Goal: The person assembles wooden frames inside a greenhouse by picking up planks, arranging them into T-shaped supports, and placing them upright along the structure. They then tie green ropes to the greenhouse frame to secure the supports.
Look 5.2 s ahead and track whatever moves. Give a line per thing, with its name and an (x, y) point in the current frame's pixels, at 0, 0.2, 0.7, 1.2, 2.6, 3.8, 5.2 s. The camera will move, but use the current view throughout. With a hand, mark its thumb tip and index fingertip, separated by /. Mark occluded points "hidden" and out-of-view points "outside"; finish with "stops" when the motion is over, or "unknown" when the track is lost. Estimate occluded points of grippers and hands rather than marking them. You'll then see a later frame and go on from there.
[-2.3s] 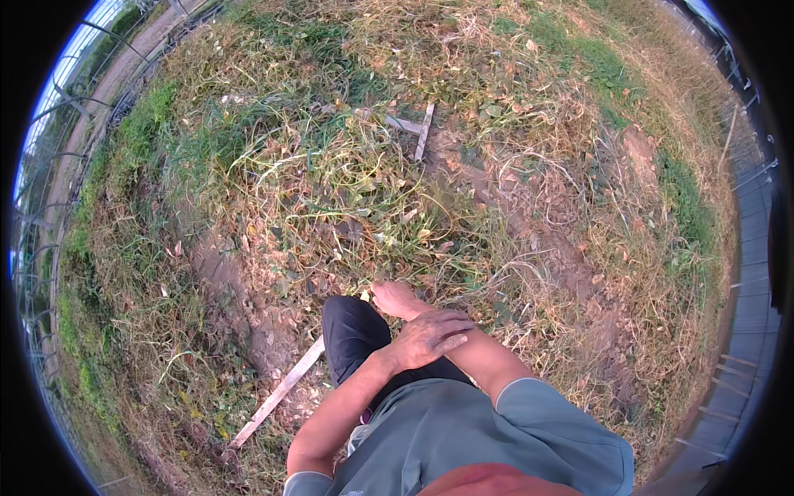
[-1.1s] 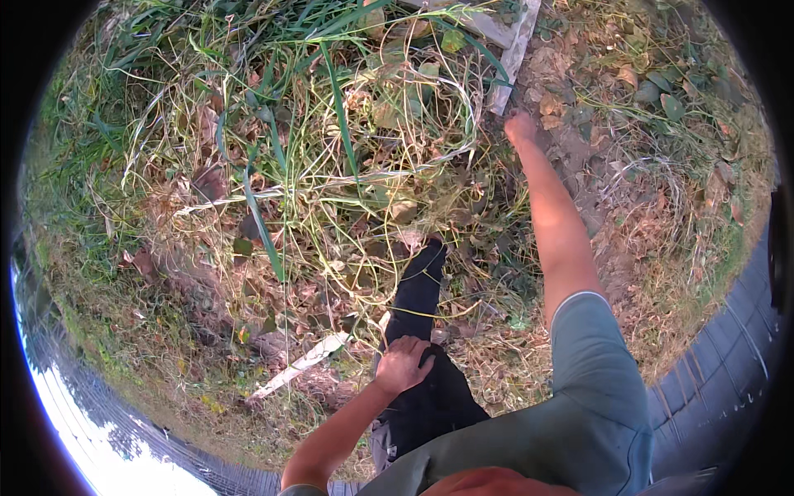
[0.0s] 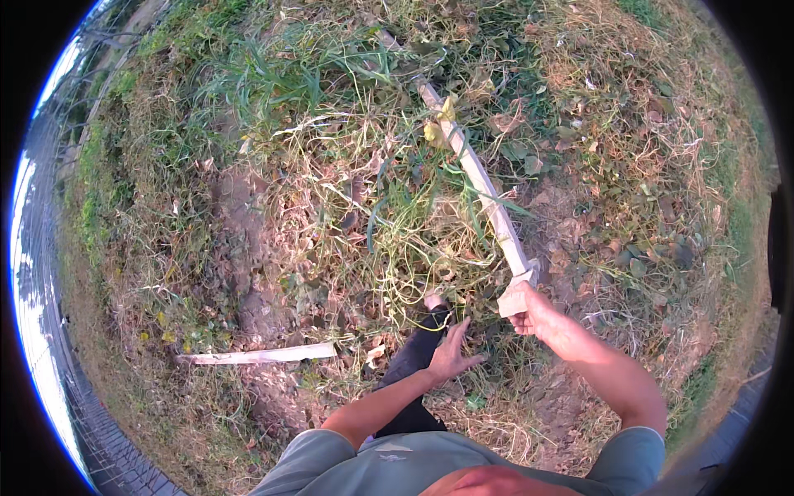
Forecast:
T-shaped support with wooden crossbar: (462, 149) (423, 177) (297, 266) (270, 371) (202, 490) outside (269, 489)
straight wooden plank: (258, 356) (258, 356) (258, 356) (258, 356) (258, 356) (258, 356) (246, 336)
left hand: (481, 360)/(467, 317) (498, 375)/(485, 333) (331, 454)/(311, 419) outside/(272, 482) outside outside outside
right hand: (514, 287)/(505, 305) (492, 339)/(482, 364) (455, 442)/(466, 414) (380, 469)/(391, 450) (220, 448)/(200, 450) (244, 485)/(238, 478) (241, 356)/(236, 343)

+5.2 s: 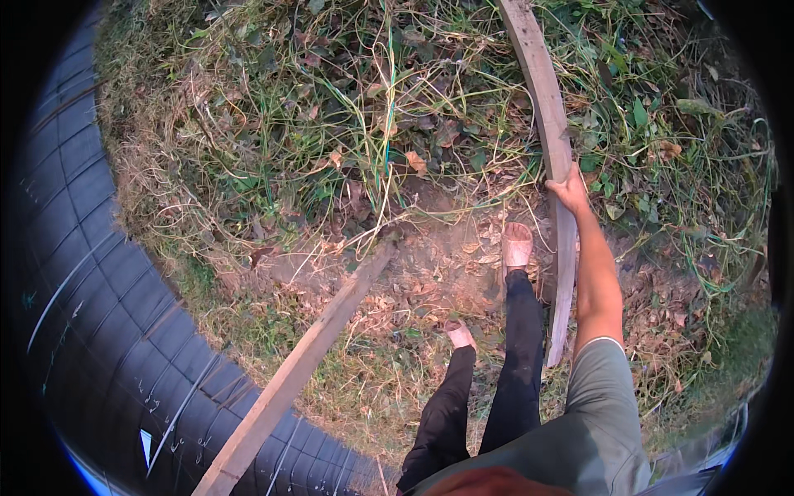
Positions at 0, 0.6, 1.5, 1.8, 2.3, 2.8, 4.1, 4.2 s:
T-shaped support with wooden crossbar: (295, 370) (280, 396) (266, 482) (257, 480) (242, 474) (236, 444) (187, 353) (187, 352)
straight wooden plank: (557, 149) (642, 168) (183, 64) (225, 168) (224, 217) (224, 241) (170, 237) (171, 236)
left hand: (163, 486)/(165, 486) outside/(214, 493) outside/(263, 491) outside (238, 486)/(244, 480) (233, 453)/(239, 447) (186, 356)/(192, 353) (186, 355)/(191, 351)
right hand: (548, 184)/(568, 162) (598, 343)/(633, 332) (358, 369)/(334, 345) (284, 340)/(250, 303) (216, 285)/(205, 263) (204, 289)/(197, 267) (159, 270)/(155, 259) (159, 270)/(155, 259)

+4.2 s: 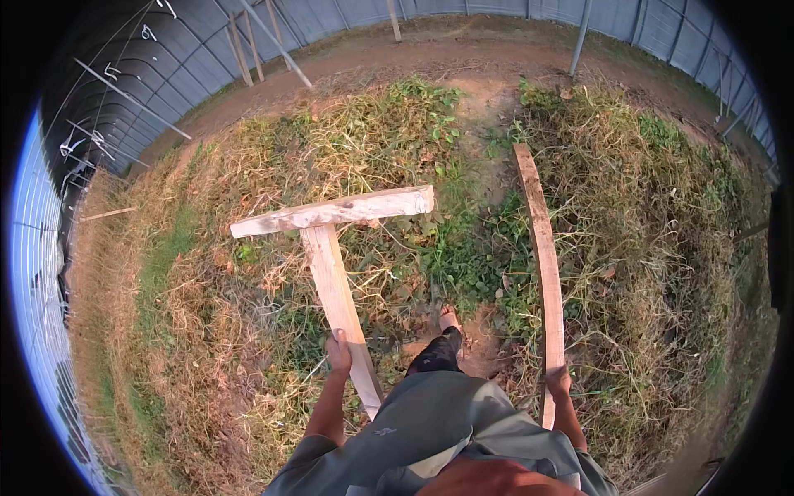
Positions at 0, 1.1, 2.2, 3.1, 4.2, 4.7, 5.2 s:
T-shaped support with wooden crossbar: (339, 310) (397, 98) (442, 4) outside outside outside outside
straight wooden plank: (552, 298) (536, 97) (519, 19) outside outside outside outside
left hand: (338, 334)/(342, 337) (401, 98)/(398, 110) outside/(440, 6) outside outside outside outside
right hand: (542, 377)/(561, 369) (545, 147)/(556, 151) (525, 50)/(532, 51) outside outside (522, 6)/(526, 8) (521, 16)/(520, 18)

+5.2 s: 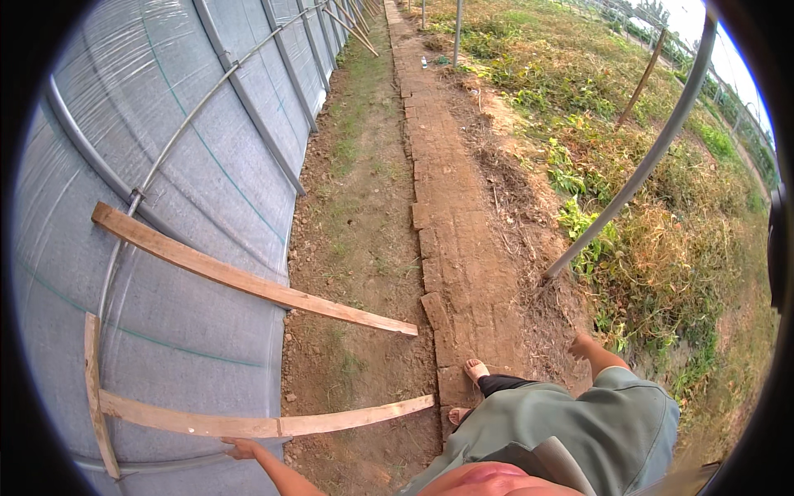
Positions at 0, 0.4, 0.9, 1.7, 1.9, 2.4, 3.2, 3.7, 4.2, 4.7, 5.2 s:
left hand: (224, 437)/(228, 450) (441, 344)/(431, 343) (445, 228)/(434, 220) (466, 124)/(464, 128) (474, 115)/(470, 114) (452, 128)/(449, 128) (512, 66)/(511, 68) (515, 72)/(514, 73) (530, 73)/(529, 71) (574, 63)/(573, 64) (578, 74)/(577, 75)
right hand: (567, 351)/(571, 352) (579, 343)/(579, 342) (499, 230)/(494, 226) (525, 205)/(524, 210) (533, 179)/(533, 183) (533, 126)/(532, 129) (546, 118)/(545, 119) (571, 97)/(571, 99) (582, 103)/(581, 103) (591, 93)/(590, 94) (613, 98)/(612, 98)

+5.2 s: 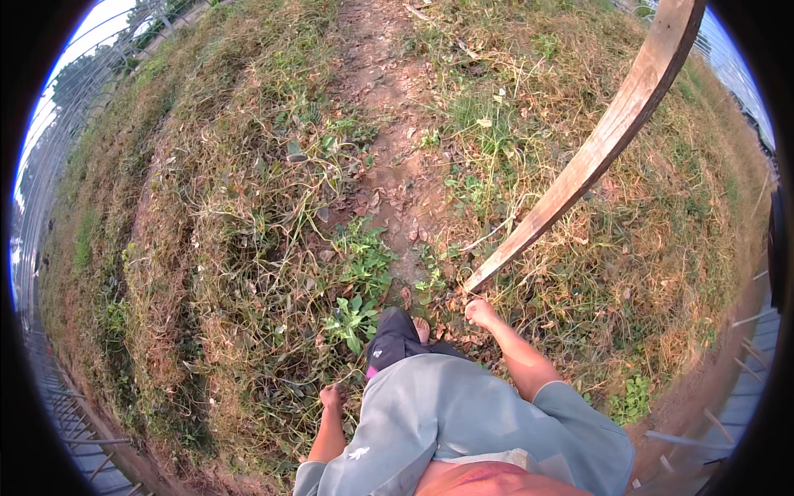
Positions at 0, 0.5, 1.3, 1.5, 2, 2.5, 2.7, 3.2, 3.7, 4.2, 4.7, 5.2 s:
left hand: (338, 382)/(341, 383) (340, 253)/(342, 256) (332, 125)/(334, 128) (338, 88)/(339, 93) outside outside outside outside outside outside outside outside
right hand: (466, 313)/(465, 316) (426, 209)/(425, 213) (450, 121)/(449, 123) (439, 72)/(439, 74) (410, 43)/(409, 46) (409, 22)/(410, 25) (404, 14)/(405, 17) (398, 4)/(398, 6) (391, 3)/(390, 4) outside/(401, 1) (413, 1)/(413, 3) (422, 11)/(426, 13)

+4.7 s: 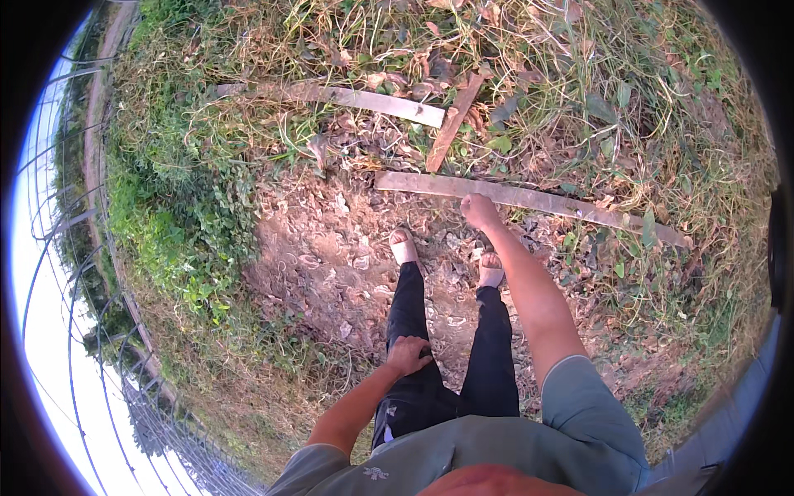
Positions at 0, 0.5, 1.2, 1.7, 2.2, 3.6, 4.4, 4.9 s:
short wooden support with rusty crossbar: (341, 97) (341, 97) (368, 129) (397, 197) (363, 186) (385, 94) (401, 163) (441, 238)
long weathered wooden support with crossbar: (540, 201) (540, 201) (540, 201) (540, 201) (540, 201) (562, 296) (567, 356) (574, 394)
left hand: (431, 355)/(427, 346) (375, 326)/(376, 320) (365, 276)/(364, 257) (383, 182)/(403, 163) (389, 180)/(408, 165) (396, 176)/(412, 139) (490, 312)/(529, 265) (529, 382)/(570, 344)
right hand: (463, 204)/(465, 204) (444, 148)/(458, 141) (440, 181)/(453, 180) (480, 274)/(493, 272) (534, 208)/(535, 214) (605, 307)/(597, 301) (551, 385)/(554, 383) (534, 444)/(539, 430)

